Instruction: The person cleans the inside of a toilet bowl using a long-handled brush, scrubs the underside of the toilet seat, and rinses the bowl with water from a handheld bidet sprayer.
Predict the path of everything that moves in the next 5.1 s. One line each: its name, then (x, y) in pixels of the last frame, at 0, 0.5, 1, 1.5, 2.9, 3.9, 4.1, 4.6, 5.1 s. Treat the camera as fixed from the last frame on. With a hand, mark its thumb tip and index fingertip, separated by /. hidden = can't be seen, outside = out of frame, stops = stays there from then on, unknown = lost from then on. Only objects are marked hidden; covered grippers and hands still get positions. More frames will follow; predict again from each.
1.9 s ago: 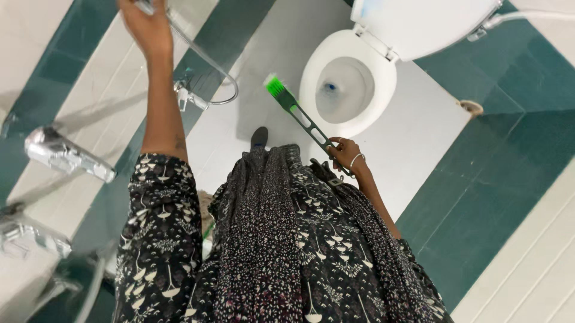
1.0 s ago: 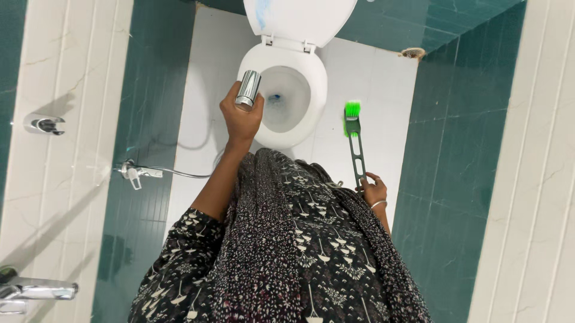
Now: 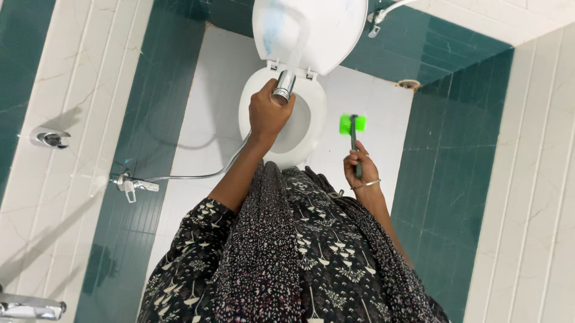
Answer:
green long-handled toilet brush: (354, 142) (299, 143) (296, 135) (304, 127) (300, 141) (303, 136) (303, 138) (306, 140) (304, 150)
chrome handheld bidet sprayer: (284, 87) (291, 87) (288, 95) (287, 85) (308, 74) (262, 52) (261, 60) (252, 53) (255, 52)
left hand: (292, 92)/(279, 85) (297, 94)/(285, 85) (293, 102)/(280, 93) (294, 92)/(281, 86) (314, 84)/(302, 76) (277, 58)/(261, 41) (271, 65)/(257, 62) (261, 52)/(249, 51) (266, 54)/(251, 54)
right hand: (352, 153)/(354, 143) (302, 160)/(301, 148) (294, 157)/(291, 143) (303, 156)/(298, 144) (302, 165)/(296, 152) (304, 166)/(299, 153) (305, 166)/(299, 154) (310, 168)/(303, 156) (310, 176)/(302, 166)

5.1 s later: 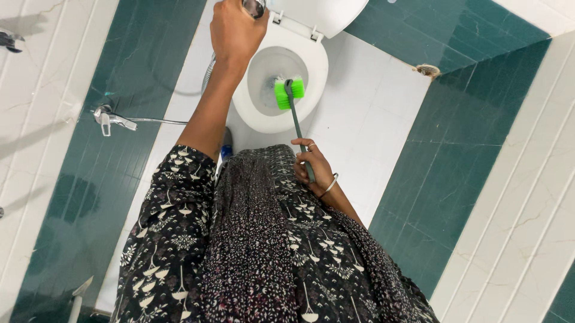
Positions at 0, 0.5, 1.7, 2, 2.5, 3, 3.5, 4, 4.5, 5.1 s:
green long-handled toilet brush: (297, 127) (296, 124) (281, 146) (289, 146) (303, 146) (306, 145) (303, 146) (303, 145) (297, 137) (235, 130)
chrome handheld bidet sprayer: (253, 7) (248, 36) (253, 100) (274, 101) (265, 96) (257, 95) (252, 84) (279, 99) (203, 81) (31, 123)
left hand: (265, 10)/(248, 8) (256, 47)/(246, 46) (258, 110)/(251, 98) (278, 110)/(273, 103) (269, 104)/(262, 103) (264, 103)/(258, 104) (262, 93)/(254, 90) (283, 104)/(278, 100) (222, 86)/(206, 73) (69, 107)/(55, 109)
right hand: (299, 155)/(293, 144) (295, 153)/(291, 140) (277, 171)/(277, 159) (285, 171)/(283, 160) (300, 168)/(298, 157) (304, 167)/(302, 155) (301, 170)/(298, 159) (303, 169)/(300, 157) (301, 158)/(296, 149) (253, 145)/(246, 139)

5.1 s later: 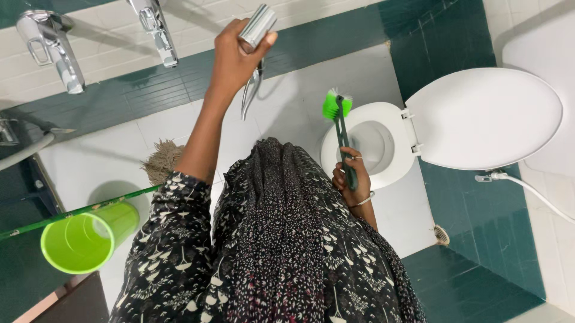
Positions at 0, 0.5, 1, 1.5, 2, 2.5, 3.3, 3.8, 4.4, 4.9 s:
green long-handled toilet brush: (343, 137) (346, 142) (347, 147) (345, 149) (346, 138) (401, 157) (492, 116) (507, 118) (517, 146) (506, 126)
chrome handheld bidet sprayer: (257, 28) outside outside outside outside outside outside stops
right hand: (349, 159)/(344, 150) (347, 159)/(344, 150) (347, 166)/(343, 157) (347, 167)/(343, 159) (346, 160)/(343, 151) (378, 189)/(398, 178) (475, 175)/(487, 158) (476, 178)/(495, 160) (481, 181)/(489, 177) (482, 175)/(493, 168)

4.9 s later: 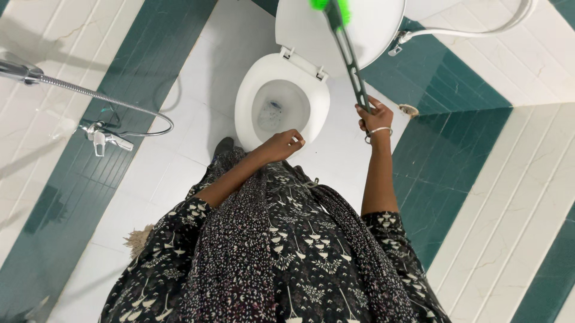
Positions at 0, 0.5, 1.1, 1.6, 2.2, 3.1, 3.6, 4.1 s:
green long-handled toilet brush: (348, 56) (316, 58) (324, 56) (367, 54) (334, 47) (358, 51) (344, 80) (321, 113)
left hand: (303, 143)/(299, 141) (302, 142)/(298, 139) (297, 138)/(292, 137) (294, 136)/(290, 135) (298, 139)/(294, 137) (297, 138)/(293, 136) (302, 141)/(297, 138) (320, 160)/(317, 150)
right hand: (355, 110)/(362, 97) (331, 100)/(337, 89) (345, 96)/(351, 83) (371, 109)/(379, 102) (349, 101)/(355, 93) (359, 108)/(366, 100) (343, 125)/(348, 118) (317, 147)/(320, 141)

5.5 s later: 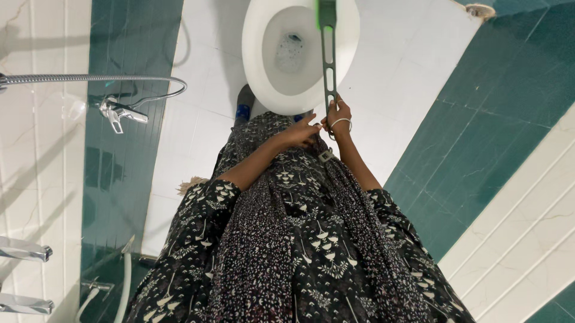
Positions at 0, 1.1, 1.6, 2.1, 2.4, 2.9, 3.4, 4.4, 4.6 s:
green long-handled toilet brush: (329, 61) (303, 62) (310, 74) (327, 73) (283, 65) (279, 60) (274, 63) (275, 75) (305, 54)
left hand: (321, 126)/(313, 112) (315, 116)/(302, 105) (314, 128)/(302, 115) (321, 129)/(312, 116) (310, 123)/(300, 117) (310, 119)/(298, 112) (313, 118)/(314, 125) (310, 117)/(303, 111) (311, 120)/(303, 113)
right hand: (332, 101)/(334, 94) (309, 103)/(312, 95) (310, 115)/(312, 108) (319, 115)/(322, 110) (299, 107)/(303, 101) (299, 108)/(300, 103) (304, 105)/(307, 97) (311, 110)/(312, 103) (324, 96)/(324, 91)

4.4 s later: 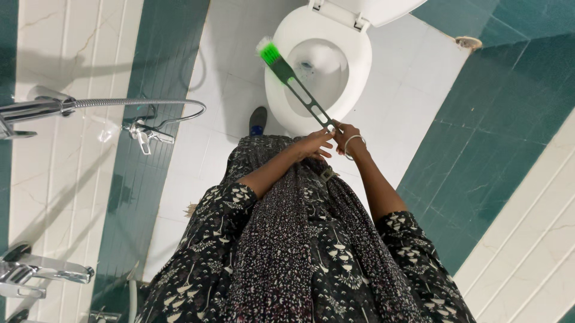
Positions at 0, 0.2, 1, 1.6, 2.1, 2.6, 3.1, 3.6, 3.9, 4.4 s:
green long-handled toilet brush: (301, 92) (329, 74) (357, 68) (391, 81) (379, 88) (355, 106) (345, 116) (340, 117) (305, 106) (308, 92)
left hand: (333, 132)/(324, 127) (334, 135)/(324, 129) (343, 135)/(338, 133) (353, 137)/(349, 135) (351, 139)/(349, 139) (342, 135)/(343, 135) (340, 133)/(341, 133) (338, 132)/(339, 132) (336, 132)/(338, 132) (334, 130)/(335, 130)
right hand: (334, 126)/(334, 119) (345, 114)/(345, 109) (381, 109)/(380, 102) (410, 126)/(410, 117) (404, 128)/(404, 120) (388, 138)/(388, 131) (378, 150)/(377, 143) (377, 148)/(377, 141) (347, 131)/(345, 123) (348, 113)/(347, 106)

